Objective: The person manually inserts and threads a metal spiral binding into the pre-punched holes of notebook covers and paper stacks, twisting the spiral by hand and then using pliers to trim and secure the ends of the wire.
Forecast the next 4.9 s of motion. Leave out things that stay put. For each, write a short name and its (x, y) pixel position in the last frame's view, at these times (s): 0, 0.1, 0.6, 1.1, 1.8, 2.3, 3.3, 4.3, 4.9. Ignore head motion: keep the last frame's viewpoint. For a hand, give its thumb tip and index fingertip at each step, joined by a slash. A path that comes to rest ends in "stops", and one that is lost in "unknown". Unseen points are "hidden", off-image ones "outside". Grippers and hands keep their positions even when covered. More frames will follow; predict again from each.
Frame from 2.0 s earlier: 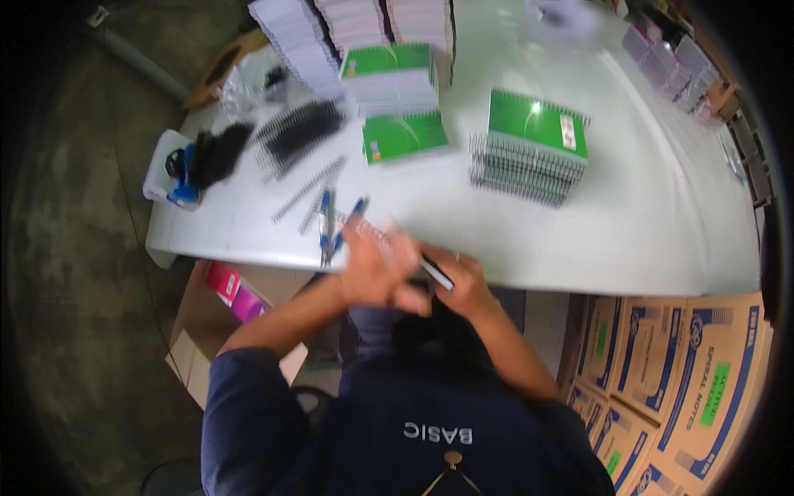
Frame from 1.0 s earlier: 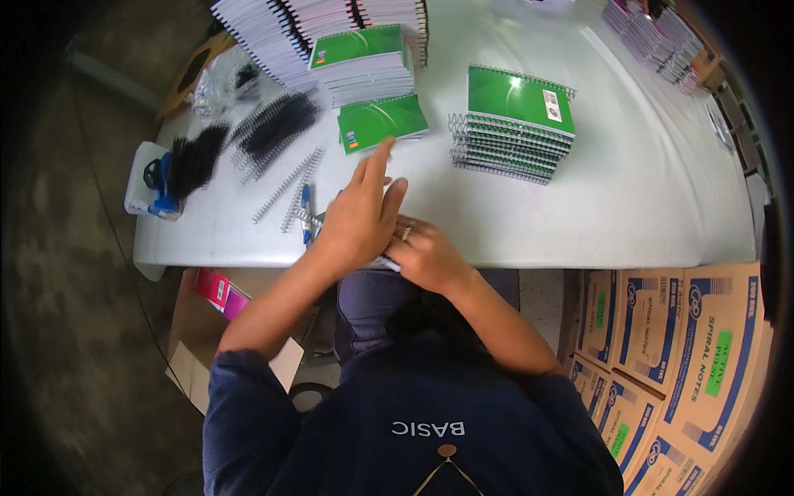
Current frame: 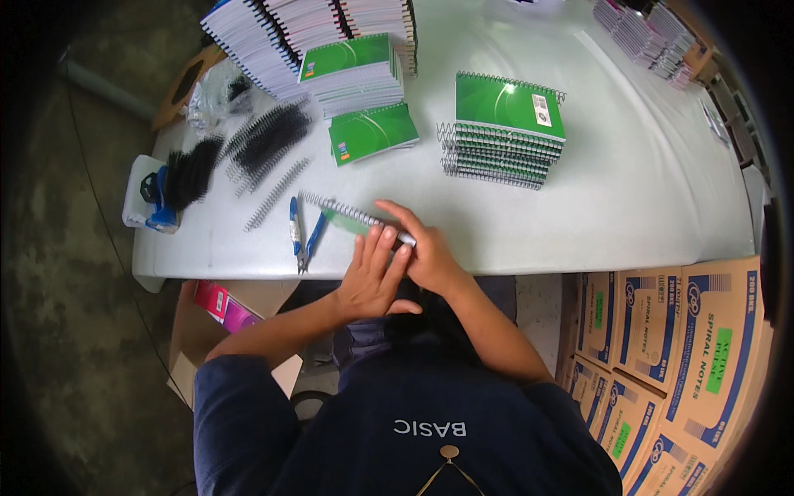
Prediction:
green notebook: (366, 226) (385, 229) (388, 226) (389, 231) (381, 229) (454, 179) (515, 103) stops
green notebook: (373, 134) (373, 134) (373, 134) (373, 134) (373, 134) (373, 134) (394, 165) (425, 200) (423, 201)
black wire spiral: (352, 213) (349, 209) (355, 219) (349, 214) (357, 214) (453, 161) (509, 126) stops
black wire spiral: (275, 195) (275, 195) (275, 195) (275, 195) (275, 195) (275, 195) (275, 195) (346, 191) (327, 187)
left hand: (418, 286)/(392, 224) (406, 262)/(396, 217) (391, 234)/(391, 222) (419, 261)/(407, 193) (407, 243)/(414, 222) (426, 179)/(420, 144) (377, 194)/(391, 176) (360, 184)/(354, 204) (369, 198)/(372, 177)
right hand: (389, 240)/(385, 200) (390, 240)/(389, 198) (382, 237)/(379, 221) (385, 239)/(380, 222) (393, 241)/(383, 224) (484, 185)/(489, 159) (473, 200)/(449, 188) (437, 207)/(429, 187) (433, 208)/(426, 188)

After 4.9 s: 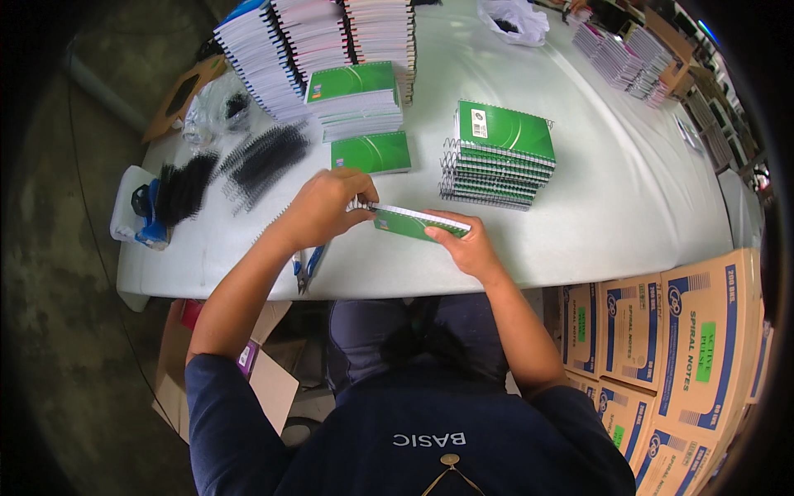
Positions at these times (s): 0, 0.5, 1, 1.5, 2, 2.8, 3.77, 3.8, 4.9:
green notebook: (418, 223) (419, 245) (416, 247) (434, 275) (424, 279) (411, 283) (425, 259) (424, 260) (453, 231)
black wire spiral: (341, 206) (378, 217) (377, 218) (375, 238) (367, 239) (374, 243) (416, 229) (415, 228) (436, 213)
left hand: (371, 220)/(374, 200) (378, 235)/(379, 217) (379, 243)/(394, 212) (392, 289)/(361, 231) (404, 333)/(384, 269) (426, 322)/(411, 254) (440, 273)/(445, 247) (439, 273)/(444, 247) (491, 249)/(495, 204)
right hand: (430, 230)/(423, 211) (429, 254)/(421, 233) (431, 259)/(419, 235) (443, 282)/(435, 257) (435, 295)/(424, 267) (416, 292)/(410, 259) (418, 269)/(425, 218) (417, 270)/(423, 219) (474, 239)/(490, 192)

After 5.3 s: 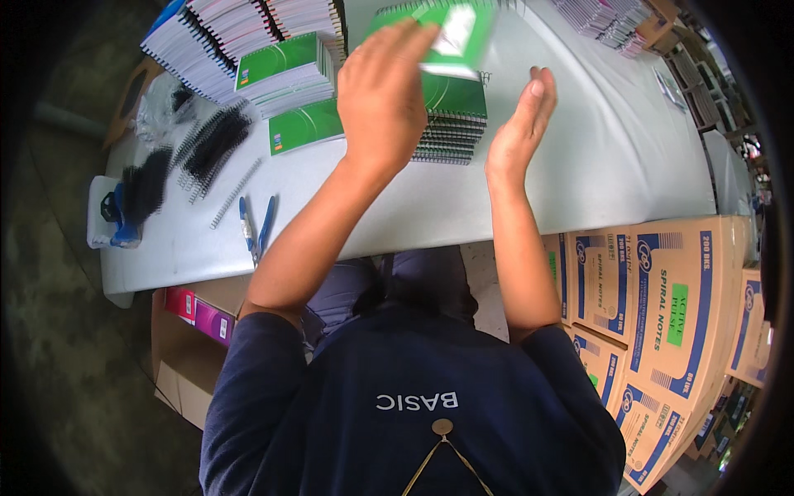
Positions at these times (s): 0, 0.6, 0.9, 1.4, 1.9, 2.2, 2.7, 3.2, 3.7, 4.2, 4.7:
green notebook: (437, 33) (433, 87) stops
green notebook: (308, 126) (308, 126) (308, 126) (308, 126) (303, 127) (297, 149) (272, 168) (289, 156) (338, 211) (337, 207) (340, 202)
black wire spiral: (434, 6) (437, 64) stops
black wire spiral: (236, 193) (236, 193) (236, 193) (236, 193) (236, 193) (236, 193) (236, 193) (236, 193) (236, 193) (239, 170) (297, 204)
blue-handled pliers: (256, 231) (256, 231) (256, 231) (256, 231) (256, 231) (256, 231) (183, 254) (163, 249) stops
left hand: (428, 79)/(430, 51) (365, 98)/(378, 115) (348, 111)/(371, 127) (348, 109)/(369, 136) (320, 138)/(319, 119) (315, 189)/(307, 159) (196, 266)/(197, 259) (281, 152)/(261, 134) (328, 218)/(322, 197) (254, 169)/(250, 164) (294, 200)/(297, 222)
right hand: (534, 86)/(535, 71) (474, 98)/(483, 85) (495, 114)/(496, 97) (482, 136)/(471, 128) (465, 309)/(447, 296) (467, 442)/(455, 450) (404, 261)/(386, 240) (384, 205)/(381, 186) (364, 222)/(363, 205) (367, 210)/(352, 194) (368, 208)/(355, 192)

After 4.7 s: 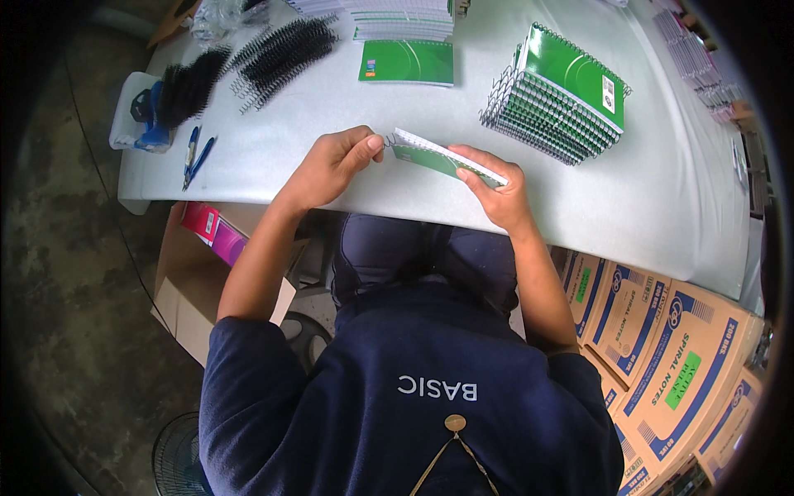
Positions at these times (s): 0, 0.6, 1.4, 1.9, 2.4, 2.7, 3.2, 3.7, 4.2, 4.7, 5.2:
green notebook: (447, 160) (446, 162) (430, 184) (407, 209) (433, 200) (420, 198) (420, 208) (430, 187) (417, 211) (432, 192) (419, 186)
black wire spiral: (376, 143) (344, 159) (350, 125) (352, 182) (363, 144) (360, 158) (374, 160) (389, 162) (375, 148) (389, 145) (381, 161)
left hand: (378, 138)/(370, 163) (384, 121)/(378, 147) (413, 217)/(398, 147) (398, 244)/(357, 161) (418, 257)/(401, 180) (418, 276)/(414, 200) (429, 255)/(410, 163) (433, 281)/(439, 221) (456, 142)/(455, 94) (434, 259)/(421, 172) (426, 197)/(437, 178)
right hand: (460, 172)/(451, 150) (459, 173)/(449, 153) (445, 187)/(437, 164) (426, 211)/(405, 195) (430, 208)/(420, 185) (429, 211)/(426, 178) (421, 215)/(426, 172) (420, 207)/(460, 138) (412, 204)/(406, 184) (411, 198)/(401, 168) (409, 192)/(402, 172)

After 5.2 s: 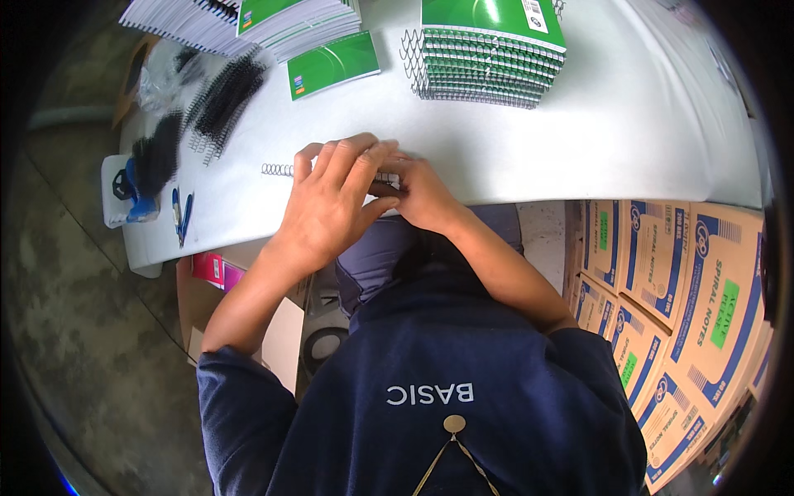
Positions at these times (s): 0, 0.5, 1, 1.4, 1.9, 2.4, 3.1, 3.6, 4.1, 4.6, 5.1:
green notebook: (375, 184) (375, 183) (369, 185) (368, 192) (506, 4) (497, 13) stops
green notebook: (334, 66) (334, 66) (334, 66) (334, 66) (334, 66) (334, 66) (424, 145) (423, 143) (425, 131) (422, 135) (419, 141)
black wire spiral: (325, 172) (331, 175) (335, 180) (347, 188) (500, 32) (488, 36) stops
black wire spiral: hidden hidden hidden hidden hidden hidden hidden (235, 108) (333, 133) (311, 155) (316, 140)
left hand: (381, 193)/(384, 171) (386, 185)/(385, 160) (390, 186)/(390, 169) (436, 183)/(421, 165) (461, 25)/(440, 3) (365, 23)/(358, 8) (284, 108)/(271, 84) (257, 92)/(239, 101) (331, 121)/(334, 134) (346, 100)/(337, 136) (379, 138)/(358, 80)
right hand: (372, 191)/(358, 173) (370, 193)/(358, 181) (377, 186)/(371, 181) (410, 188)/(396, 175) (575, 45)/(562, 11) (581, 68)/(599, 43) (431, 144)/(413, 127) (432, 148)/(419, 129) (436, 139)/(423, 120) (433, 142)/(417, 126) (428, 150)/(415, 130)

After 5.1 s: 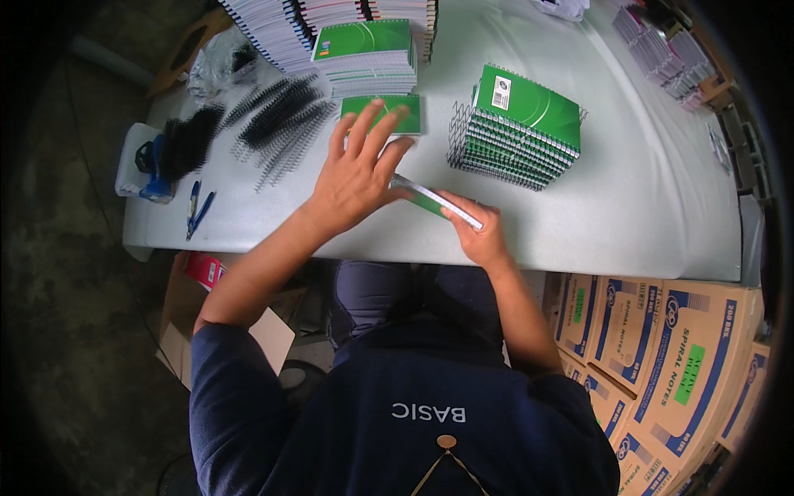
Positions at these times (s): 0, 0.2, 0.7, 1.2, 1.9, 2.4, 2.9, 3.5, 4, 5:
green notebook: (434, 202) (419, 215) (396, 253) (406, 259) (403, 241) (404, 232) (383, 224) (467, 79) (528, 102) (529, 107)
green notebook: (382, 114) (382, 114) (382, 114) (382, 114) (382, 114) (382, 114) (382, 114) (382, 114) (382, 114) (405, 206)
black wire spiral: (354, 181) (326, 179) (344, 225) (335, 226) (353, 219) (369, 213) (374, 213) (525, 52) (537, 78) (537, 82)
left hand: (406, 192)/(403, 138) (403, 268)/(384, 197) (395, 291)/(367, 217) (395, 298)/(372, 224) (440, 267)/(430, 202) (415, 240)/(424, 221) (422, 237)/(429, 218) (481, 122)/(472, 93) (480, 81)/(468, 97) (370, 213)/(361, 176)
right hand: (443, 212)/(437, 192) (432, 226)/(426, 207) (413, 249)/(397, 230) (412, 255)/(394, 237) (397, 255)/(390, 233) (401, 234)/(397, 224) (401, 234)/(400, 228) (586, 163)/(579, 116) (577, 131)/(574, 118) (425, 204)/(416, 184)

